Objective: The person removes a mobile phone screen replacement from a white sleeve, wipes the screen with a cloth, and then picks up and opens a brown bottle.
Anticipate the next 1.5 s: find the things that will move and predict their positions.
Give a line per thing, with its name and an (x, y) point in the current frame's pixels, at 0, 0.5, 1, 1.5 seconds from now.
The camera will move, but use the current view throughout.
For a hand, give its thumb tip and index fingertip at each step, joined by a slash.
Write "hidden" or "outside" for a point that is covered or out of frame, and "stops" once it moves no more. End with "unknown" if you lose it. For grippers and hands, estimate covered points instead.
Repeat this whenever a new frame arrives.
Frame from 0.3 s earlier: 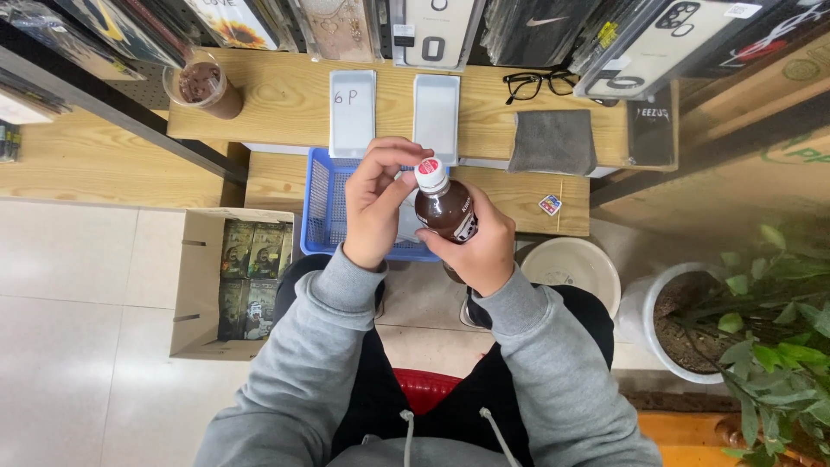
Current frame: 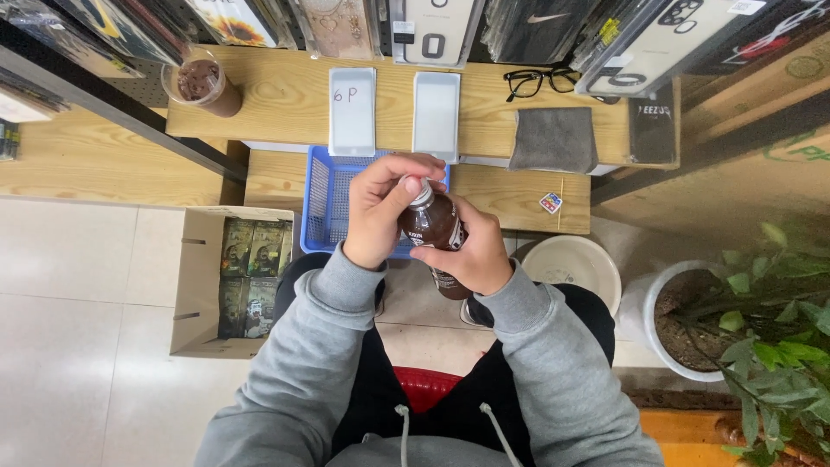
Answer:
brown drink bottle with white cap: (437, 233) (446, 260) (450, 214) (452, 289)
left hand: (418, 179)/(429, 175) (411, 180)/(424, 185) (432, 181)/(422, 178) (403, 216)/(410, 214)
right hand: (412, 250)/(430, 200) (435, 274)/(420, 247) (426, 218)/(461, 181) (473, 289)/(418, 279)

